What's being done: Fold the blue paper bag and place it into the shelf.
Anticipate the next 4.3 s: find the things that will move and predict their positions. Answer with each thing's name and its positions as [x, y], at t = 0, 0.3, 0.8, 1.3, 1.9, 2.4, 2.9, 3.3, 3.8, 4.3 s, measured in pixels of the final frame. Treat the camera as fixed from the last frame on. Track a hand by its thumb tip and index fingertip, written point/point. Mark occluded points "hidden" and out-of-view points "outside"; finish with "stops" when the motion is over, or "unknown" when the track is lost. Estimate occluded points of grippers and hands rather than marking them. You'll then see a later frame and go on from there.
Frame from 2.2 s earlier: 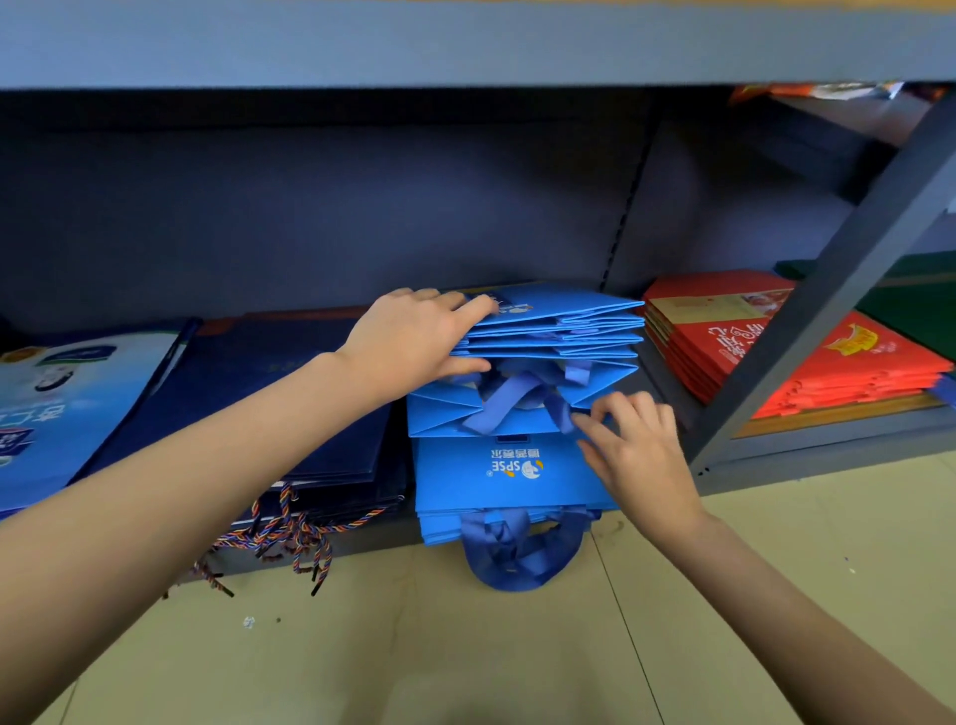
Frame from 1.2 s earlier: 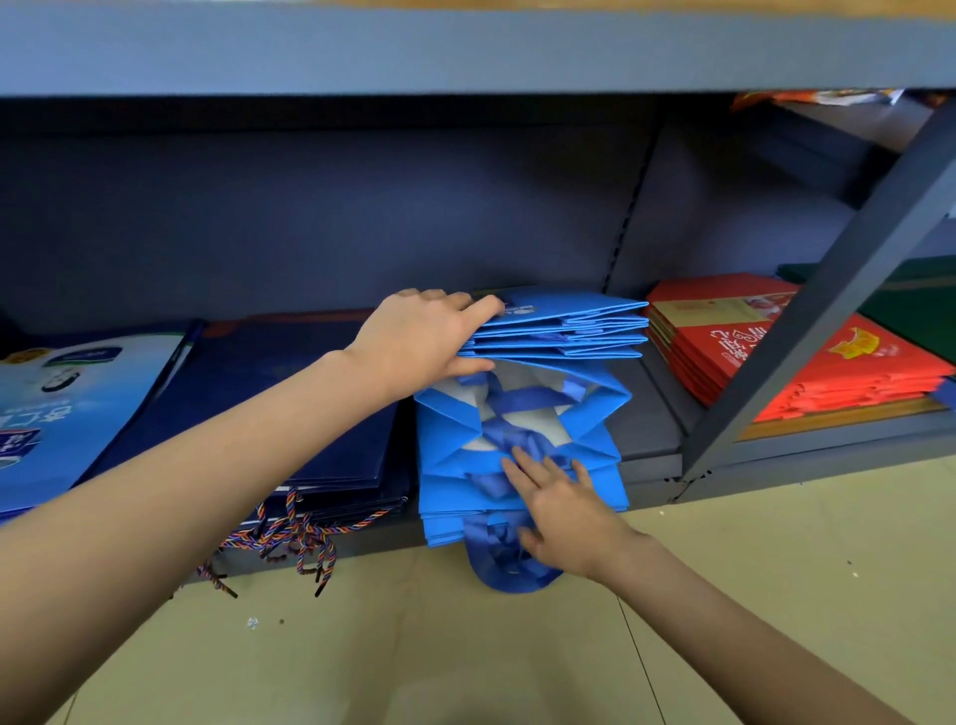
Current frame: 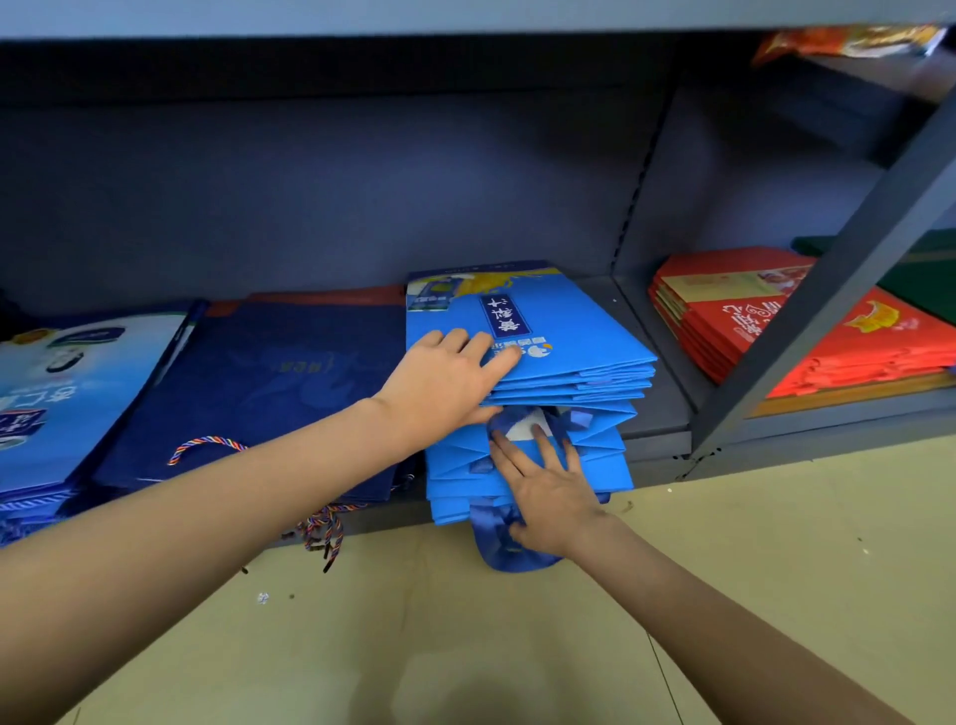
stack of blue paper bags: [523, 347] [518, 355] [510, 366] [504, 355] [502, 359] [501, 363] [502, 366] stops
left hand: [485, 408]/[495, 344] [490, 438]/[502, 369] [491, 466]/[503, 396] [492, 459]/[497, 374] [476, 482]/[537, 393] [476, 460]/[540, 390] [456, 484]/[485, 401] [478, 476]/[470, 390] [486, 518]/[477, 411] [492, 478]/[502, 391]
right hand: [504, 513]/[493, 431] [546, 542]/[529, 482] [590, 467]/[590, 368] [581, 419]/[578, 364] [577, 429]/[571, 375] [568, 453]/[560, 366] [568, 460]/[556, 389] [574, 472]/[558, 371] [571, 501]/[553, 390] [582, 451]/[560, 352]

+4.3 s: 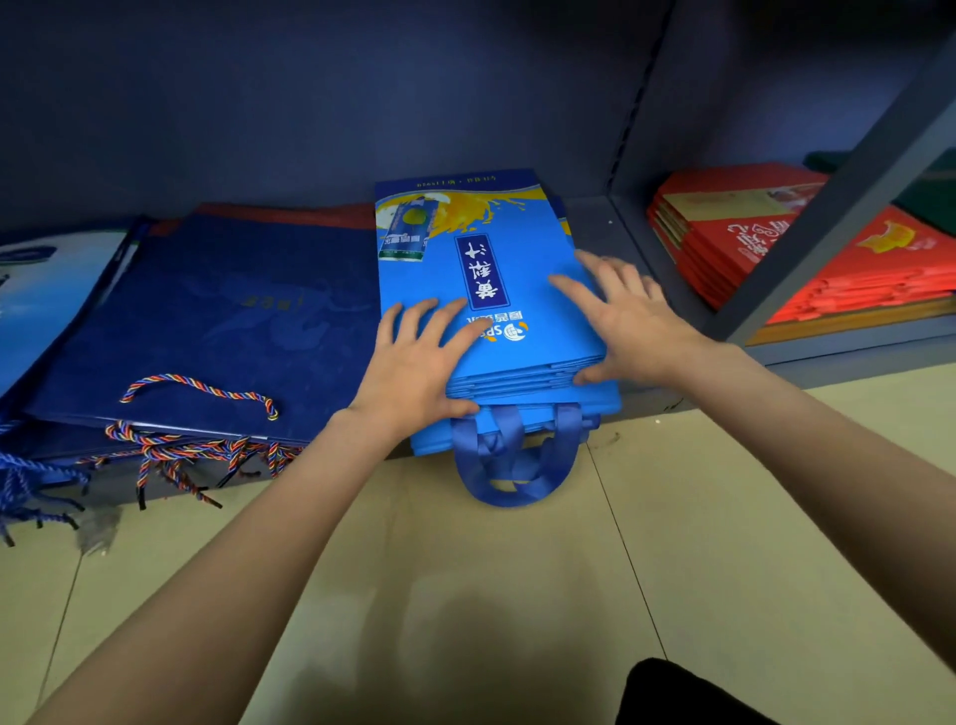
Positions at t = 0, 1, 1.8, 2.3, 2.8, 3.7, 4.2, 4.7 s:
stack of blue paper bags: [485, 292] [514, 238] [505, 252] [515, 244] [507, 253] [504, 269] [502, 265] [492, 271]
left hand: [476, 407]/[486, 315] [452, 296]/[467, 232] [452, 321]/[465, 253] [482, 289]/[464, 222] [481, 305]/[465, 239] [472, 359]/[469, 280] [483, 347]/[471, 275] [468, 397]/[473, 298]
right hand: [571, 378]/[551, 270] [610, 305]/[584, 247] [586, 287]/[554, 295] [506, 344]/[515, 350] [531, 380]/[529, 320] [556, 435]/[542, 413] [590, 349]/[599, 271] [576, 352]/[581, 291]

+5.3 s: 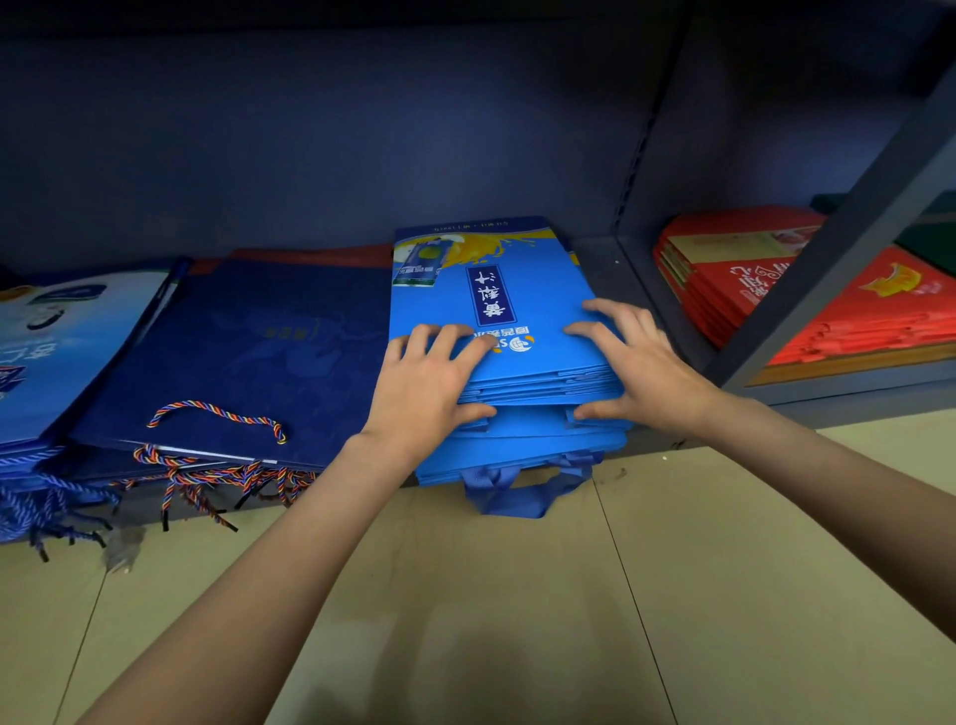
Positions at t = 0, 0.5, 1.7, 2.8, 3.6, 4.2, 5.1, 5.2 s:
stack of blue paper bags: [496, 314] [494, 332] [497, 336] [517, 292] [516, 282] [517, 287] [503, 294] [512, 288]
left hand: [481, 420]/[476, 345] [466, 456]/[462, 371] [485, 470]/[488, 353] [469, 321]/[460, 269] [472, 331]/[462, 267] [476, 340]/[465, 275] [464, 347]/[465, 290] [473, 341]/[465, 281]
right hand: [570, 412]/[566, 323] [574, 442]/[542, 357] [588, 461]/[562, 353] [639, 379]/[606, 352] [582, 490]/[544, 442] [526, 404]/[504, 380] [573, 294]/[535, 277] [552, 387]/[503, 365]

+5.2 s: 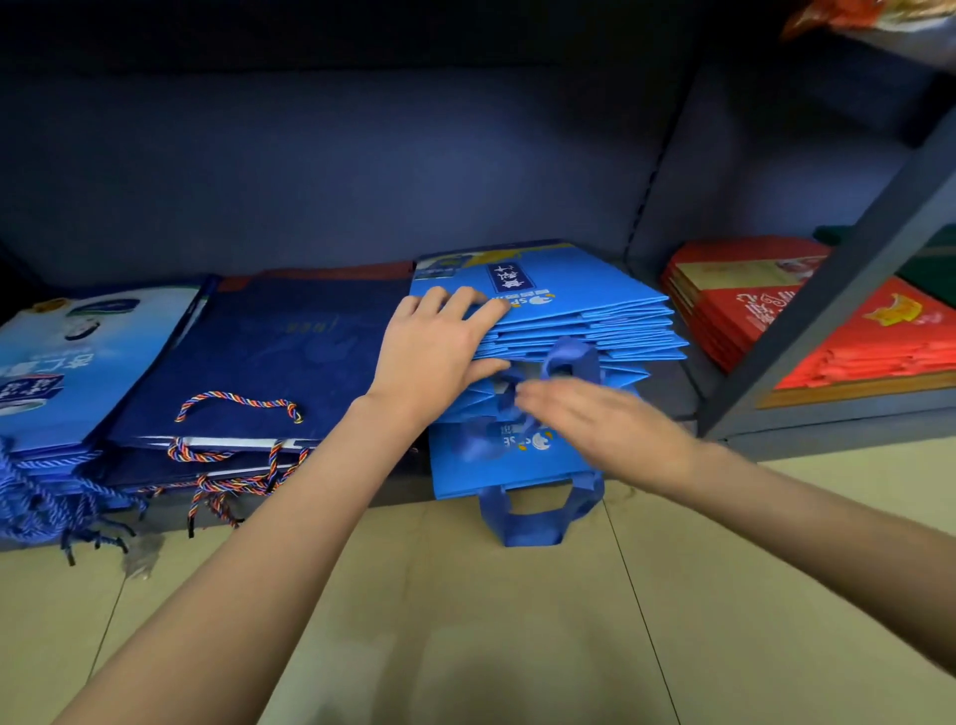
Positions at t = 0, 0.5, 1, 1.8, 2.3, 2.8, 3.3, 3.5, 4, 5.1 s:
left hand: [493, 360]/[487, 303] [506, 354]/[491, 308] [503, 367]/[492, 315] [512, 368]/[496, 318] [497, 376]/[494, 318] [507, 357]/[492, 305] [501, 363]/[490, 311] [501, 365]/[490, 313] [502, 370]/[492, 316] [505, 376]/[499, 319]
right hand: [569, 406]/[523, 384] [541, 433]/[526, 430] [533, 451]/[510, 391] [596, 475]/[554, 441] [555, 390]/[556, 403] [511, 428]/[510, 364] [588, 459]/[551, 436] [640, 454]/[602, 407] [551, 451]/[521, 391] [566, 427]/[550, 421]

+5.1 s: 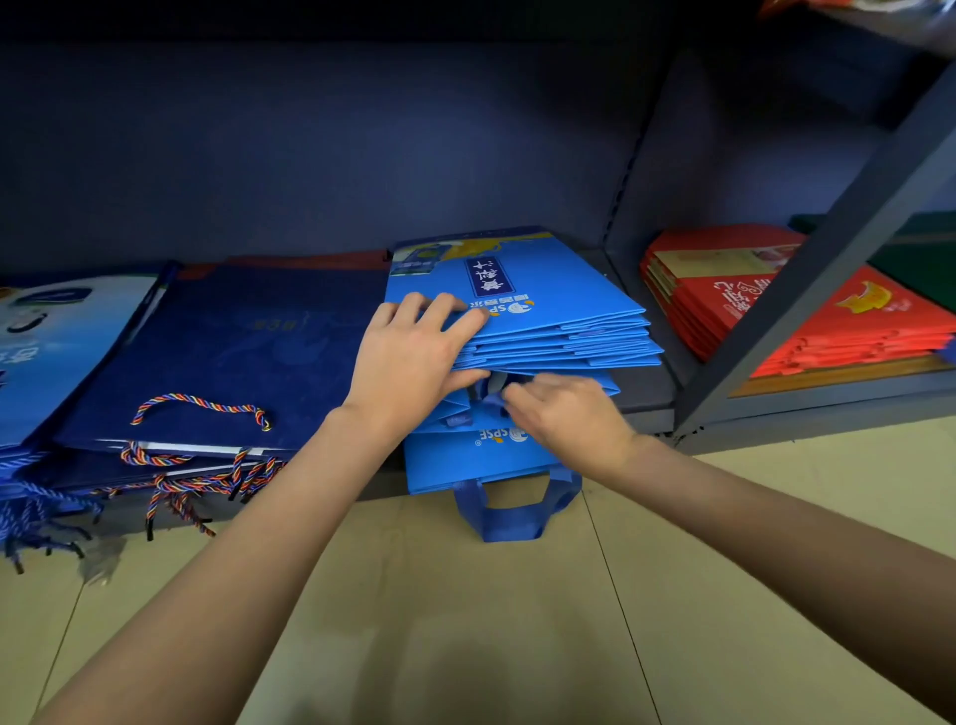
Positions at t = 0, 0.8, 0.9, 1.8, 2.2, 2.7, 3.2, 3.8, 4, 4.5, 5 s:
stack of blue paper bags: [511, 306] [502, 308] [499, 307] [496, 317] [496, 311] [498, 304] [496, 309] [500, 313] [491, 323] [489, 341] [494, 337]
left hand: [480, 366]/[472, 308] [480, 369]/[471, 312] [477, 368]/[467, 309] [455, 415]/[454, 336] [460, 396]/[450, 320] [468, 412]/[464, 304] [450, 407]/[471, 300] [460, 405]/[461, 324] [443, 436]/[455, 350] [442, 451]/[442, 357] [450, 450]/[454, 351]
right hand: [543, 418]/[527, 412] [573, 401]/[558, 289] [572, 388]/[554, 287] [564, 419]/[563, 321] [530, 390]/[520, 311] [542, 372]/[530, 294] [549, 392]/[536, 301] [580, 400]/[583, 308] [577, 413]/[572, 336] [560, 446]/[544, 347] [568, 445]/[566, 335]

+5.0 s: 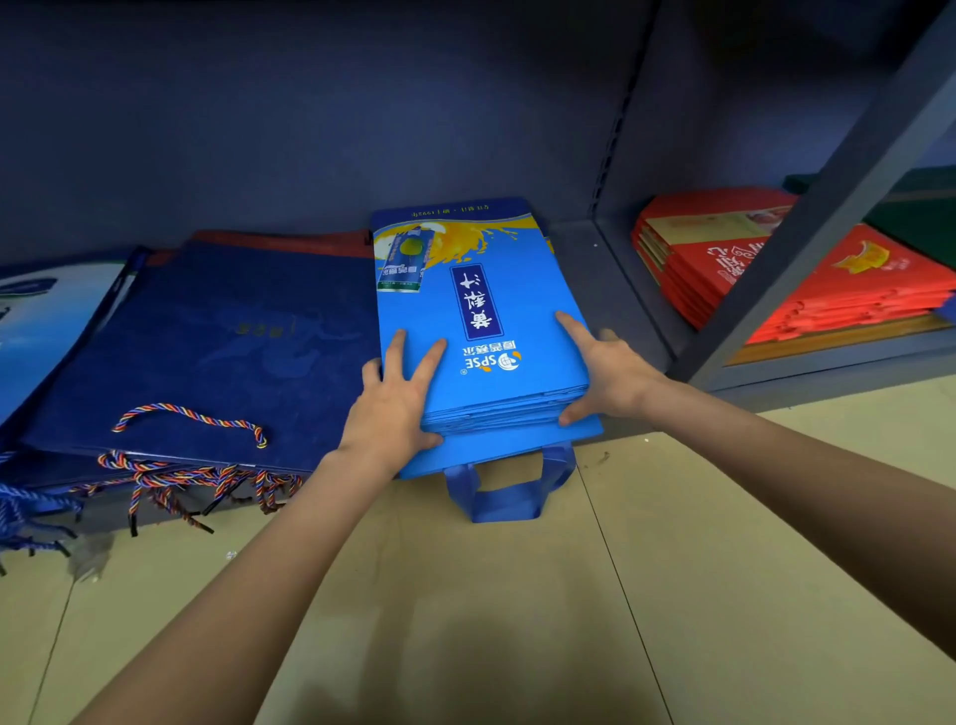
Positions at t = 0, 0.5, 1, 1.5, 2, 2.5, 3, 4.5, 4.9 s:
stack of blue paper bags: [481, 314] [478, 317] [473, 323] [478, 296] [491, 284] [485, 290] [487, 279] [487, 295] [486, 299]
left hand: [440, 432]/[439, 330] [453, 432]/[436, 335] [459, 460]/[476, 360] [453, 399]/[448, 310] [431, 349]/[453, 282] [444, 380]/[460, 303] [451, 350]/[451, 272] [450, 389]/[460, 311] [451, 392]/[462, 316]
right hand: [560, 422]/[555, 308] [569, 419]/[538, 311] [549, 442]/[495, 347] [567, 360]/[526, 284] [593, 392]/[645, 352] [535, 402]/[547, 358] [526, 456]/[506, 388] [517, 459]/[510, 393] [612, 458]/[579, 443]

